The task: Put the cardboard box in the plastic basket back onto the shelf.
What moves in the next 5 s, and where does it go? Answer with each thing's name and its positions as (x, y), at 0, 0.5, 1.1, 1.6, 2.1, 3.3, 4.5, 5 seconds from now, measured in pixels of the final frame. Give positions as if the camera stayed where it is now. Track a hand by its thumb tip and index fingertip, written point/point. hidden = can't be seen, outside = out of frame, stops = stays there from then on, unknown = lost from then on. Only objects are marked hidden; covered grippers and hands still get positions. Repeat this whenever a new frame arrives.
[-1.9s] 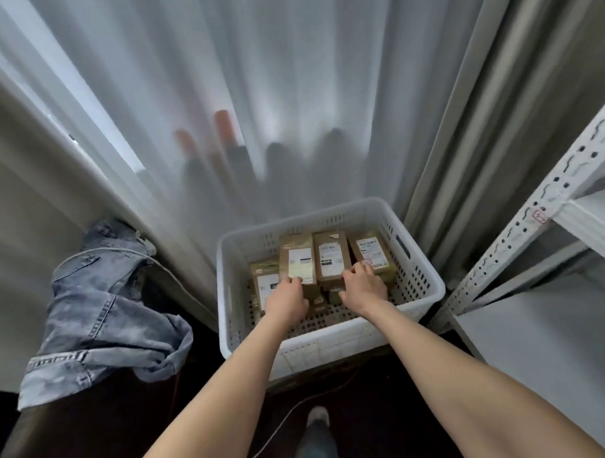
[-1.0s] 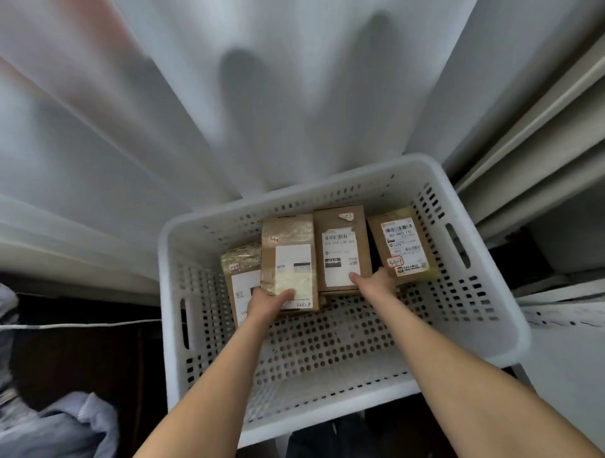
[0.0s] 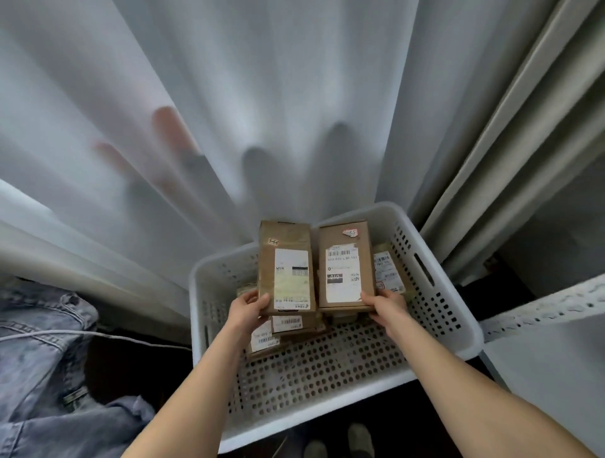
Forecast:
long cardboard box with yellow-white label: (286, 267) (292, 287) (421, 446) outside hidden hidden hidden hidden
flat cardboard box with white label: (345, 266) (376, 296) outside hidden hidden hidden hidden hidden
left hand: (269, 297)/(260, 295) (266, 307)/(269, 300) (358, 407)/(366, 402) outside outside unknown
right hand: (361, 298)/(369, 291) (386, 343)/(398, 331) outside outside unknown

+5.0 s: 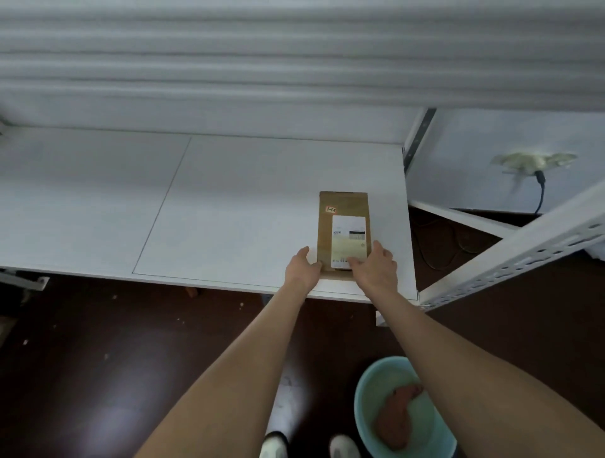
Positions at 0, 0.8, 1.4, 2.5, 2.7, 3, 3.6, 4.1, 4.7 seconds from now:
left hand: (317, 261)/(304, 246) outside outside outside outside outside outside outside outside
right hand: (351, 258)/(372, 244) outside outside outside outside outside outside outside outside

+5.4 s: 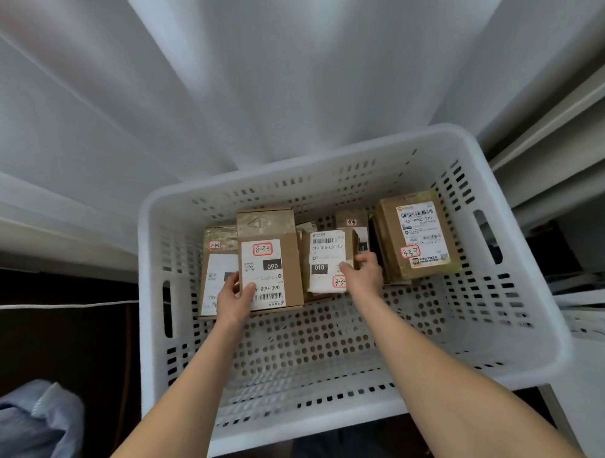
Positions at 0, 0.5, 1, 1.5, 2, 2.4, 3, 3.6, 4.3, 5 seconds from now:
flat cardboard box with 090 label: (269, 261) (265, 263) (268, 242) (285, 243) (343, 372) outside hidden hidden hidden outside
small cardboard box with 010 label: (331, 262) (324, 258) (345, 236) (405, 267) outside hidden hidden hidden hidden outside
left hand: (252, 283)/(244, 273) (253, 291)/(242, 285) (247, 276)/(236, 268) (237, 298)/(246, 280) outside/(270, 427) outside unknown
right hand: (342, 266)/(353, 258) (329, 269)/(351, 253) (352, 251)/(381, 242) (447, 327)/(463, 296) outside unknown

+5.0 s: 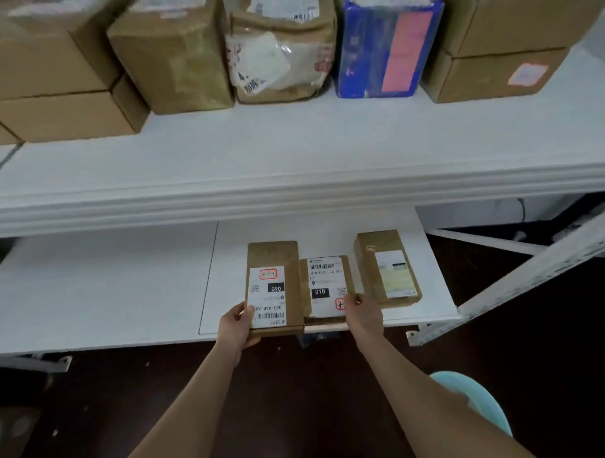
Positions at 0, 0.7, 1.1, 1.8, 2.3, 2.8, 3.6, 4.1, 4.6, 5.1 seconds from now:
flat cardboard box with 090 label: (274, 287) (292, 280) (294, 274) (292, 268) stops
small cardboard box with 010 label: (327, 288) (336, 277) (336, 269) stops
left hand: (252, 308)/(248, 304) (291, 308)/(283, 281) (291, 304)/(294, 275) (245, 325)/(233, 282) (77, 409)/(46, 343) outside unknown
right hand: (350, 291)/(351, 294) (326, 307)/(322, 273) (329, 295)/(321, 261) (296, 305)/(283, 263) (155, 351)/(119, 295) outside unknown

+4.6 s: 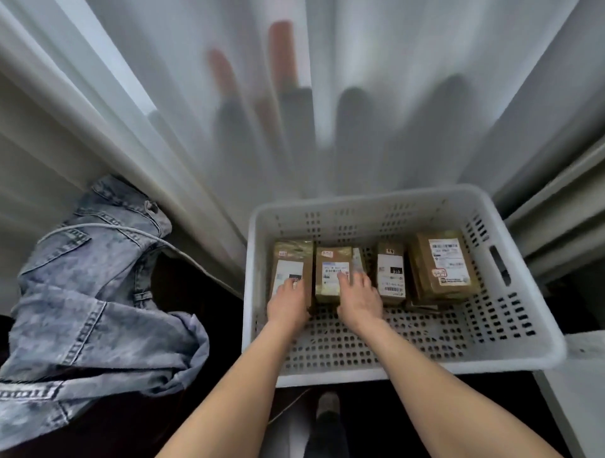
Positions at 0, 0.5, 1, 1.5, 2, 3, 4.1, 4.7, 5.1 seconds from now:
flat taped cardboard box with 060 label: (291, 270) (291, 270) (298, 269) (311, 265) (332, 218) outside hidden hidden outside
small cardboard box with yellow tape: (334, 272) (334, 272) (338, 266) (355, 263) (395, 228) outside hidden hidden outside
left hand: (305, 312)/(302, 278) (293, 299)/(296, 266) (297, 283)/(272, 278) (305, 280)/(286, 277) (313, 249)/(306, 240) outside unknown
right hand: (346, 306)/(341, 270) (344, 296)/(323, 266) (336, 276)/(359, 271) (360, 268)/(368, 270) (401, 253)/(411, 245) outside unknown

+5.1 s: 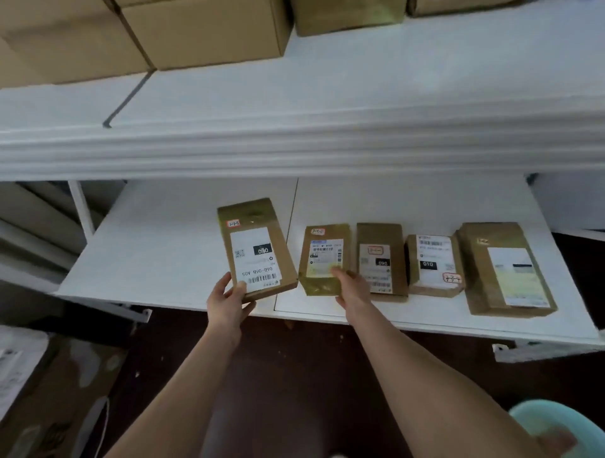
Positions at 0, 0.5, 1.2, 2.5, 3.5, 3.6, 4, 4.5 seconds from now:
flat taped cardboard box with 060 label: (257, 248) (347, 240) (379, 255) (387, 253) (387, 253) (387, 253) hidden hidden
left hand: (243, 285)/(233, 273) (327, 266)/(318, 253) (351, 273)/(356, 257) (299, 291)/(294, 252) outside outside outside outside
right hand: (332, 268)/(334, 271) (371, 254)/(372, 258) (367, 289)/(378, 257) (357, 295)/(350, 252) outside outside outside outside

